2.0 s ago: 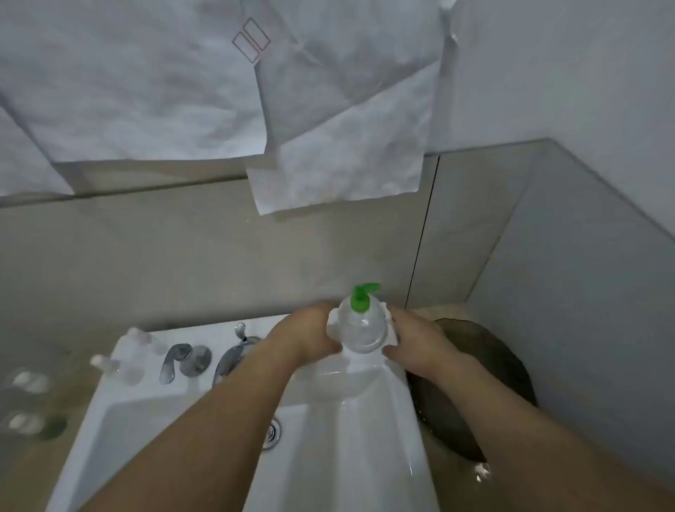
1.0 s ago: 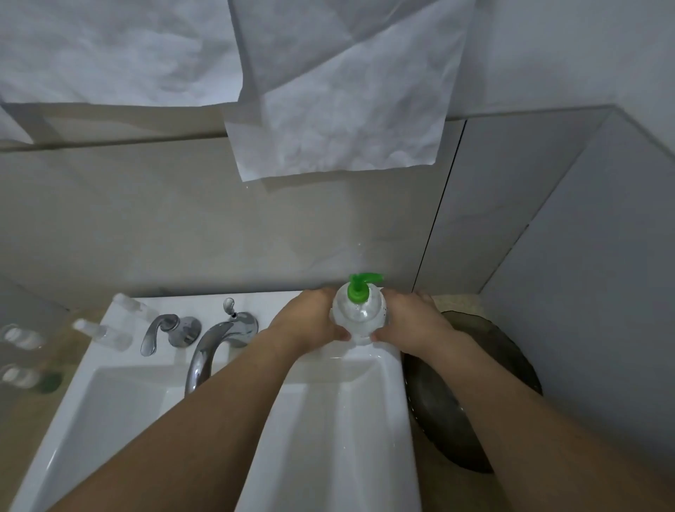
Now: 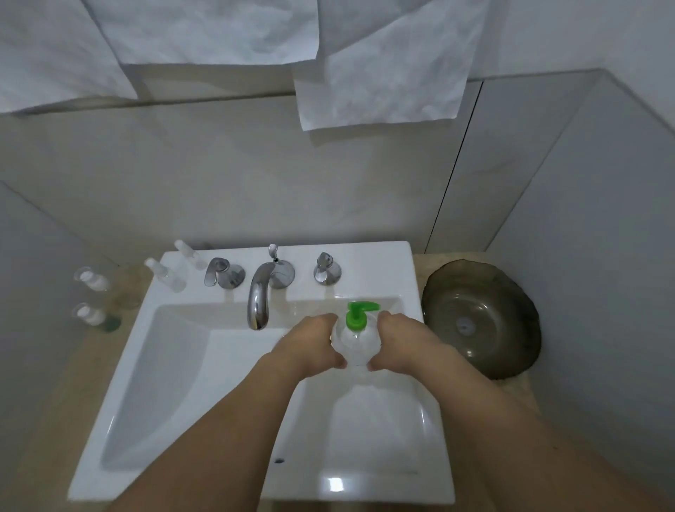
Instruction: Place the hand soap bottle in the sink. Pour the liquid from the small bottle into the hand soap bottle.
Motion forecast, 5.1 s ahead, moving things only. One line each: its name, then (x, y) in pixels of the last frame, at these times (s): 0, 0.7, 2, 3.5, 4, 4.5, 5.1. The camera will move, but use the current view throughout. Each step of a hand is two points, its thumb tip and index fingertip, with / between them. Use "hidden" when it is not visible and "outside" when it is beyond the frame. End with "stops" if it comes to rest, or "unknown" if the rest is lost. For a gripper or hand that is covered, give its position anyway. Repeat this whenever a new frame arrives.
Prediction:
clear hand soap bottle with green pump: (356, 337) (338, 370) (340, 363) stops
small clear bottle: (172, 280) (172, 280) (172, 280) (235, 371) (270, 360) (269, 346) (266, 341)
white spray cap: (155, 267) (155, 267) (155, 267) (209, 359) (245, 354) (246, 349) (236, 340)
left hand: (345, 364)/(344, 335) (324, 387)/(324, 363) (201, 339)/(203, 318) (205, 355)/(209, 352) (250, 359)/(249, 353) (248, 331)/(237, 357) (251, 338)/(247, 339)
right hand: (367, 365)/(379, 328) (346, 388)/(358, 361) (255, 394)/(265, 368) (220, 378)/(236, 362) (263, 371)/(270, 373) (260, 358)/(266, 355) (258, 352)/(265, 349)

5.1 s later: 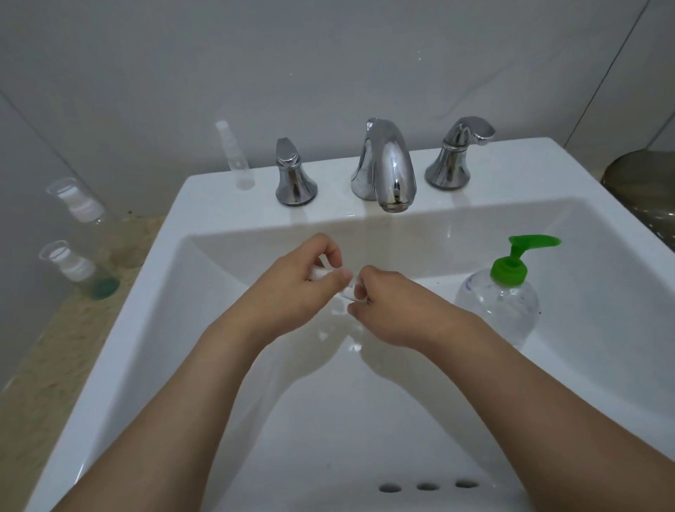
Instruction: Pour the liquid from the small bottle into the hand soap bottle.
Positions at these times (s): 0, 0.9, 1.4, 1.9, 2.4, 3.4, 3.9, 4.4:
small clear bottle: (351, 290) (357, 284) (339, 270) (338, 270) (362, 274) (560, 266) (576, 257) (573, 263)
white spray cap: (321, 273) (296, 228) (249, 206) (250, 192) stops
left hand: (346, 268)/(340, 269) (293, 210)/(292, 250) (264, 216)/(261, 229) (263, 198)/(256, 201) (258, 256)/(265, 258) (494, 201)/(458, 252) (496, 213)/(475, 261) (493, 223)/(477, 261)
right hand: (350, 301)/(358, 296) (356, 292)/(369, 290) (328, 286)/(340, 277) (325, 285)/(333, 271) (343, 288)/(355, 277) (549, 267)/(546, 251) (567, 259)/(566, 238) (564, 268)/(563, 249)

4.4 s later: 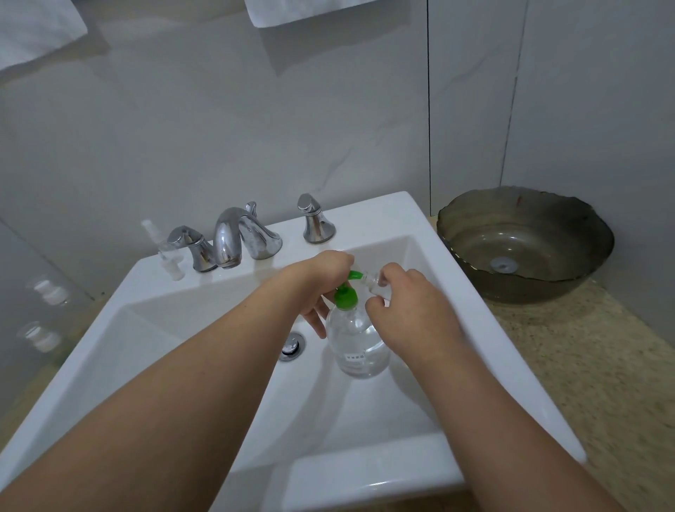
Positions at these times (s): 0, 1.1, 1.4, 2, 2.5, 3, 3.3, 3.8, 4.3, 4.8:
left hand: (345, 264)/(348, 295) (355, 253)/(352, 295) (353, 245)/(347, 291) (345, 274)/(348, 294) (360, 253)/(352, 295) (342, 277)/(347, 296) (357, 235)/(346, 293) (343, 277)/(346, 297) (353, 264)/(351, 299) (340, 282)/(348, 302)
right hand: (376, 291)/(380, 277) (379, 296)/(381, 286) (376, 293)/(378, 283) (377, 304)/(382, 296) (375, 296)/(378, 285) (376, 304)/(382, 299) (373, 297)/(376, 290) (374, 303)/(378, 297) (372, 297)/(374, 288) (377, 305)/(380, 300)

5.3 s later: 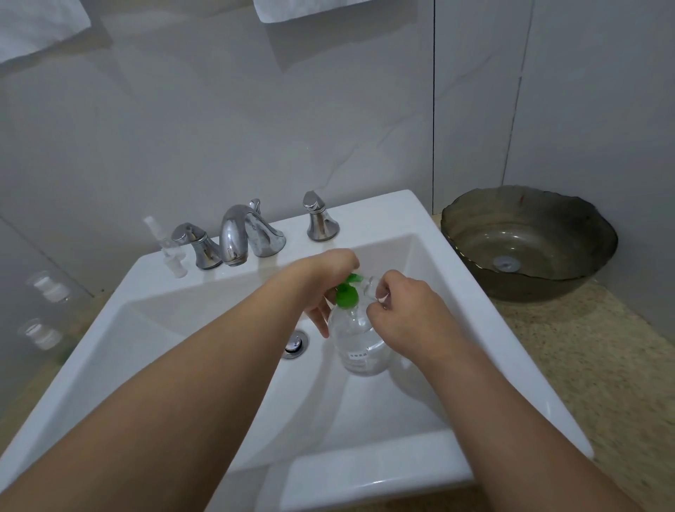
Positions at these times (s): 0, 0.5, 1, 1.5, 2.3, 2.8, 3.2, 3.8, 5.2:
left hand: (354, 271)/(354, 296) (358, 263)/(351, 293) (361, 265)/(358, 295) (360, 259)/(360, 290) (360, 252)/(364, 290) (351, 276)/(359, 294) (364, 261)/(363, 291) (356, 275)/(361, 293) (350, 273)/(357, 289)

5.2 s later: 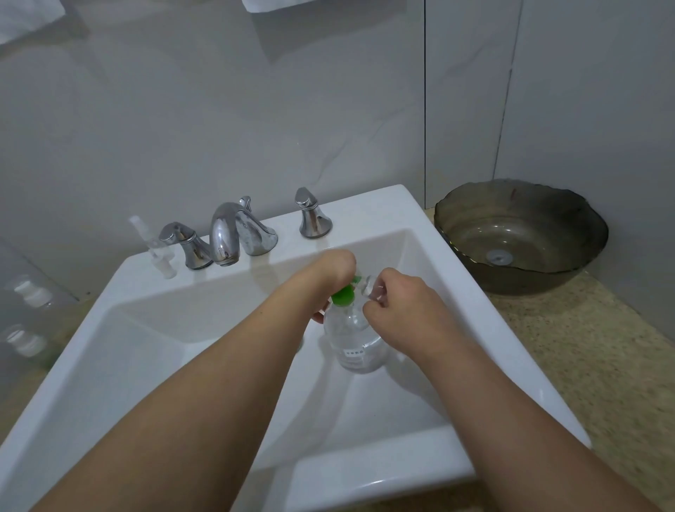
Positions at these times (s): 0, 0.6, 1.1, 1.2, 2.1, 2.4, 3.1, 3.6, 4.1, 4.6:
left hand: (344, 271)/(351, 286) (358, 251)/(353, 291) (337, 273)/(348, 287) (336, 274)/(348, 286) (354, 245)/(352, 283) (351, 254)/(352, 288) (347, 256)/(353, 289) (353, 243)/(349, 289) (342, 272)/(349, 293) (356, 244)/(353, 290)

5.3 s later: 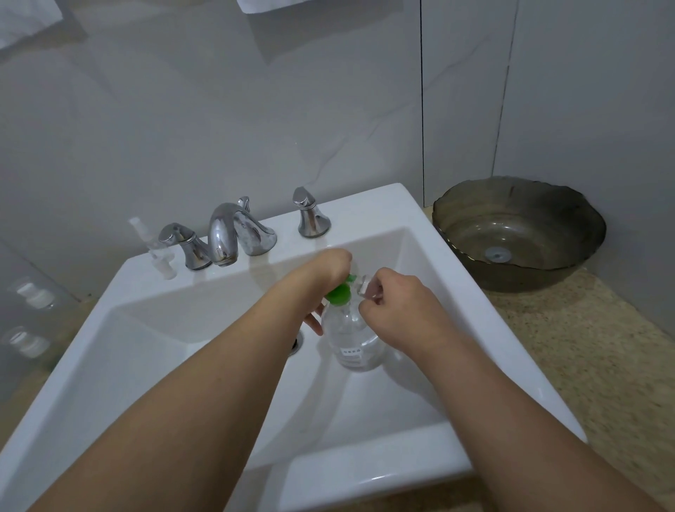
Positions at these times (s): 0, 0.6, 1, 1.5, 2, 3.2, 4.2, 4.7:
left hand: (341, 266)/(347, 287) (350, 249)/(348, 287) (339, 272)/(348, 288) (355, 244)/(351, 286) (339, 275)/(349, 292) (338, 272)/(347, 292) (347, 256)/(349, 288) (340, 271)/(347, 292)

